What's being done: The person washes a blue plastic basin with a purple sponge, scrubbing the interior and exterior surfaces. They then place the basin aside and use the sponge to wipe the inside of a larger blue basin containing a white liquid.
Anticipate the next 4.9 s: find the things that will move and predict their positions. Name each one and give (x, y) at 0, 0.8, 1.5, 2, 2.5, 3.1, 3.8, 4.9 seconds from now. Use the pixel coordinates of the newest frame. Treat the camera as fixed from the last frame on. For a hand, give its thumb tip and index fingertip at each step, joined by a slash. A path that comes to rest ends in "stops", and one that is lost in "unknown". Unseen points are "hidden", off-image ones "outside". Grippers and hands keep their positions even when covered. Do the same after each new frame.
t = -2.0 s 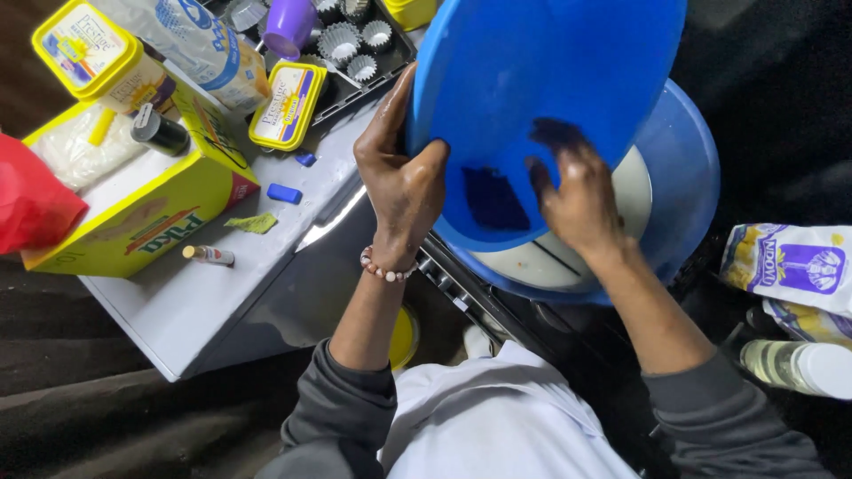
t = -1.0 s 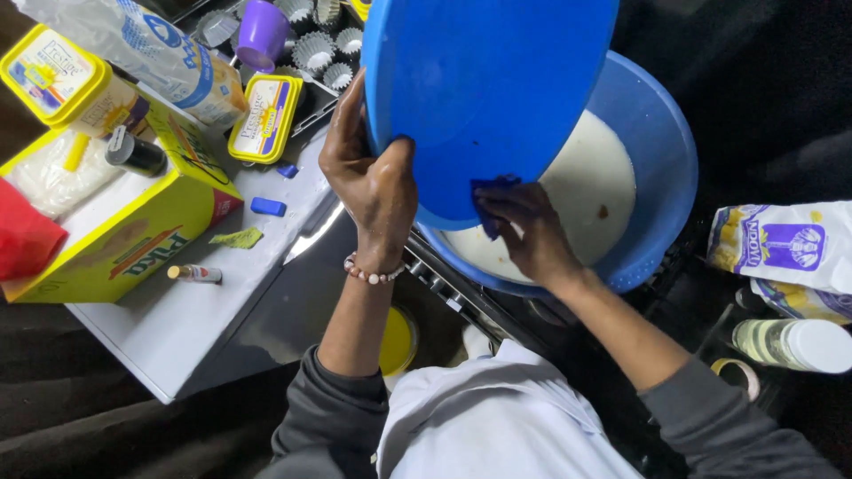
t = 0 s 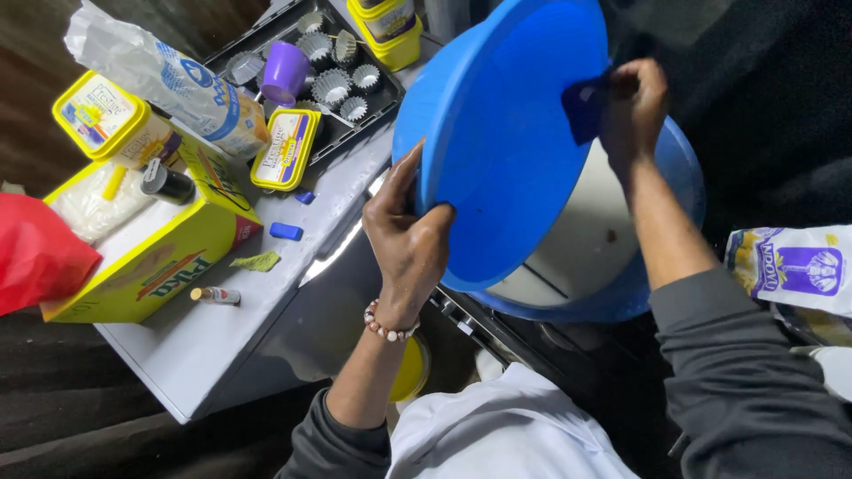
small bright blue plastic basin: (503, 140) (508, 151) (516, 125) (530, 110) (457, 56) (493, 68) (543, 118) (661, 187)
purple sponge: (584, 109) (518, 27) (451, 225) (519, 153) (604, 174) (631, 163) (640, 251) (662, 387)
left hand: (444, 211)/(431, 140) (458, 195)/(440, 124) (436, 160)/(411, 153) (461, 184)/(441, 190) (433, 138)/(412, 177) (403, 144)/(387, 168) (454, 157)/(433, 159) (535, 214)/(516, 209)
right hand: (597, 91)/(614, 81) (527, 50)/(506, 17) (449, 226)/(430, 211) (513, 179)/(513, 162) (600, 180)/(603, 167) (646, 157)/(648, 146) (633, 193)/(627, 199) (724, 353)/(698, 344)

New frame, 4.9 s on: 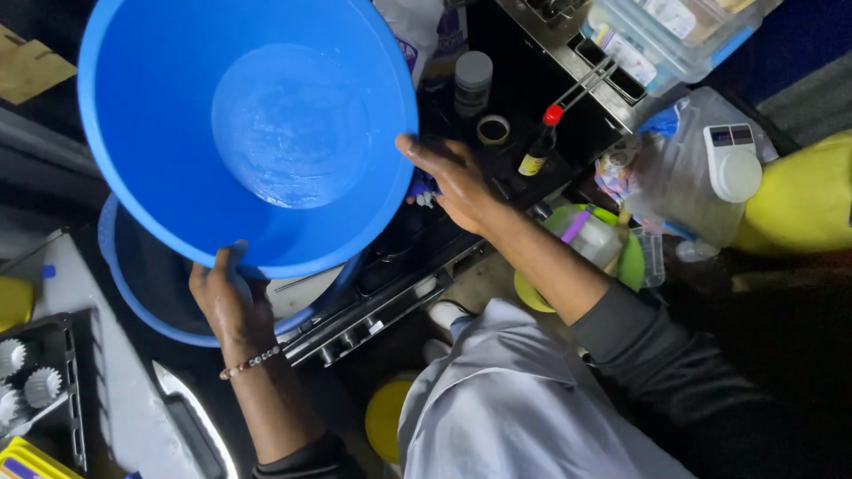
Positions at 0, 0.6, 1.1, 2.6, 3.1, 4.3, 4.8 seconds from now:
small bright blue plastic basin: (249, 120) (112, 226) (102, 274) (405, 70) (440, 105) (451, 143) (450, 149)
purple sponge: (422, 186) (353, 185) (312, 193) (511, 165) (522, 200) hidden (541, 204)
left hand: (242, 228)/(232, 243) (174, 335)/(166, 347) (158, 383)/(153, 391) (393, 151)/(371, 167) (463, 168)/(442, 188) (506, 208)/(493, 232) (473, 203)/(471, 219)
right hand: (399, 134)/(398, 148) (329, 180)/(332, 165) (299, 182)/(285, 185) (488, 136)/(499, 137) (499, 173)/(505, 178) (500, 185)/(506, 186) (512, 158)/(513, 178)

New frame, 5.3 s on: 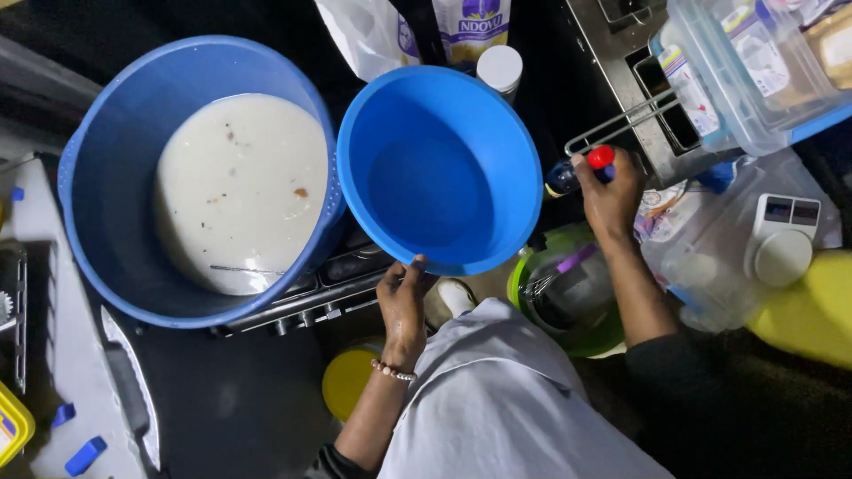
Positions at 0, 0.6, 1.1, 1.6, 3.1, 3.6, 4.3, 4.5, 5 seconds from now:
small bright blue plastic basin: (439, 170) (452, 169) (454, 178) (453, 174) (462, 179) (462, 174) (456, 166) (455, 159) (468, 163)
purple sponge: (606, 172) (647, 187) (676, 184) (473, 158) hidden (537, 47) (483, 90) (483, 133) (482, 180)
dark bottle with red cap: (574, 173) (605, 187) (621, 186) (448, 167) (405, 186) stops
clear jar with white lid: (498, 73) (498, 73) (498, 73) (498, 73) (509, 65) (506, 67) (450, 145) stops
left hand: (426, 253)/(428, 264) (439, 257)/(443, 267) (412, 264)/(413, 274) (412, 264)/(405, 268) (398, 253)/(388, 251) (398, 248)/(384, 236) (395, 256)/(382, 247) (390, 260)/(379, 250) (363, 292)/(358, 283)
right hand: (577, 164)/(598, 162) (613, 168)/(635, 177) (636, 155)/(659, 172) (438, 157)/(462, 146) (517, 90)/(505, 39) (511, 96)/(501, 16) (457, 110)/(461, 60) (469, 150)/(474, 120) (466, 180)/(464, 165)

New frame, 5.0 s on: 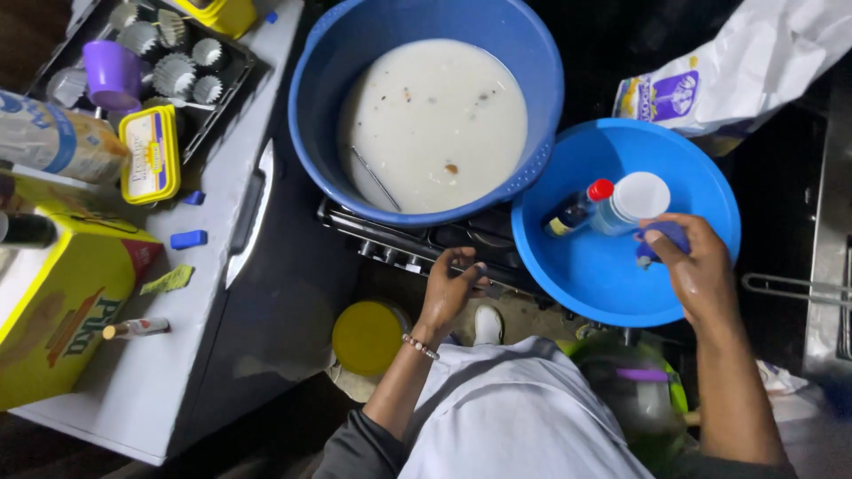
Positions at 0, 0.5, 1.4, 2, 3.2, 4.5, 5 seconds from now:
purple sponge: (662, 241) (545, 188) (481, 122) (341, 83) (326, 78) stops
clear plastic cup: hidden hidden hidden hidden (394, 144) outside (433, 91)
left hand: (479, 261)/(476, 251) (351, 220)/(337, 216) (307, 125)/(299, 115) (331, 101)/(319, 63) (320, 97)/(318, 77) stops
right hand: (648, 231)/(652, 218) (535, 171)/(536, 173) (487, 116)/(490, 109) (350, 59)/(347, 69) (388, 135)/(387, 129) outside (433, 84)/(449, 43)

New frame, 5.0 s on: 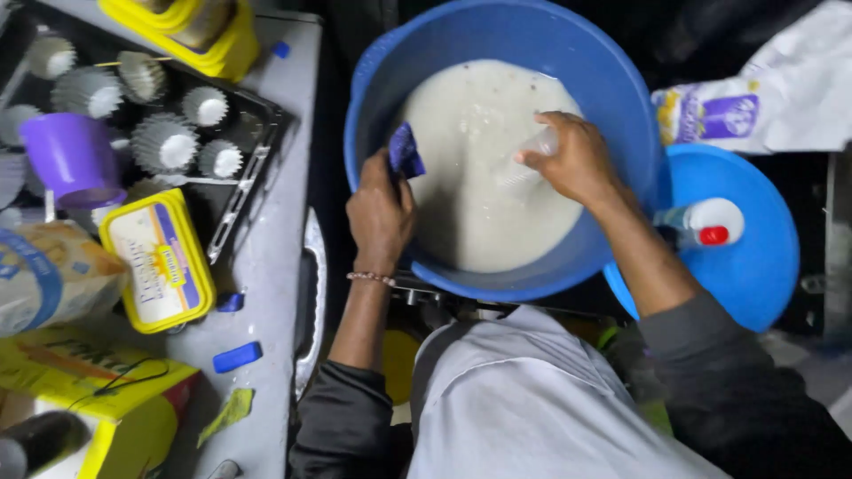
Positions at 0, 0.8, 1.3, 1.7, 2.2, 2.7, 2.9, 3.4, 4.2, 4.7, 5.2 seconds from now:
purple sponge: (405, 152) (413, 164) (411, 167) (401, 170) (399, 168) (407, 168) (407, 166) (408, 168) (415, 168) (412, 162) (401, 159)
clear plastic cup: (528, 160) (598, 157) (598, 127) (675, 118) (670, 120) outside outside (798, 88) hidden hidden hidden
left hand: (405, 177)/(394, 152) (407, 187)/(397, 161) (407, 186)/(395, 165) (398, 186)/(388, 168) (398, 187)/(389, 172) (405, 189)/(398, 172) (406, 188)/(399, 172) (406, 188)/(399, 173) (412, 188)/(407, 170) (411, 184)/(400, 167) (403, 182)/(389, 168)
right hand: (529, 152)/(547, 107) (596, 151)/(607, 131) (585, 130)/(613, 132) (677, 125)/(673, 107) (672, 120)/(670, 112) outside outside (793, 118)/(814, 87) (786, 86)/(783, 91) (838, 52)/(826, 58) (458, 221)/(458, 178)

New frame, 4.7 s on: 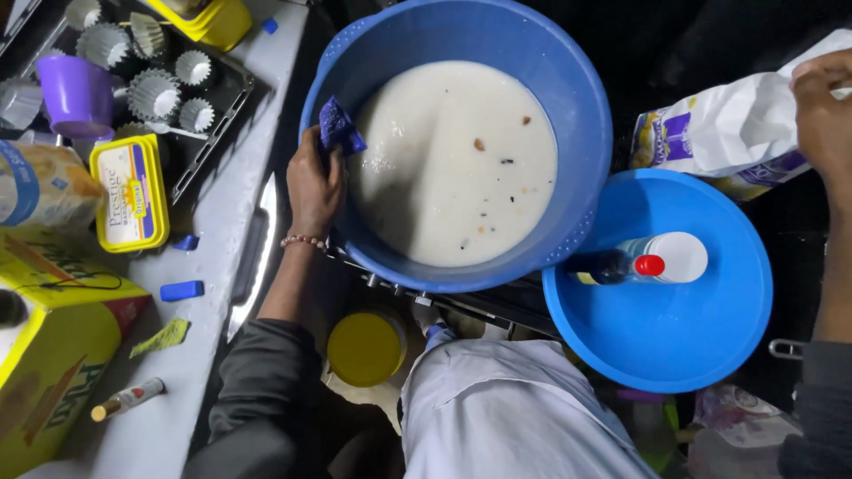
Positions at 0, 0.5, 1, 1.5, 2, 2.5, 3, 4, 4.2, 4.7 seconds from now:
thin black straw: hidden hidden (425, 112) (493, 114) (819, 101) (754, 108) hidden hidden hidden hidden
right hand: (803, 72)/(790, 78) (398, 197)/(410, 158) (438, 147)/(435, 125) (499, 122)/(504, 119) outside (606, 73)/(614, 64) (411, 119)/(418, 99) (498, 200)/(507, 203) (469, 226)/(476, 226) (378, 173)/(365, 174)

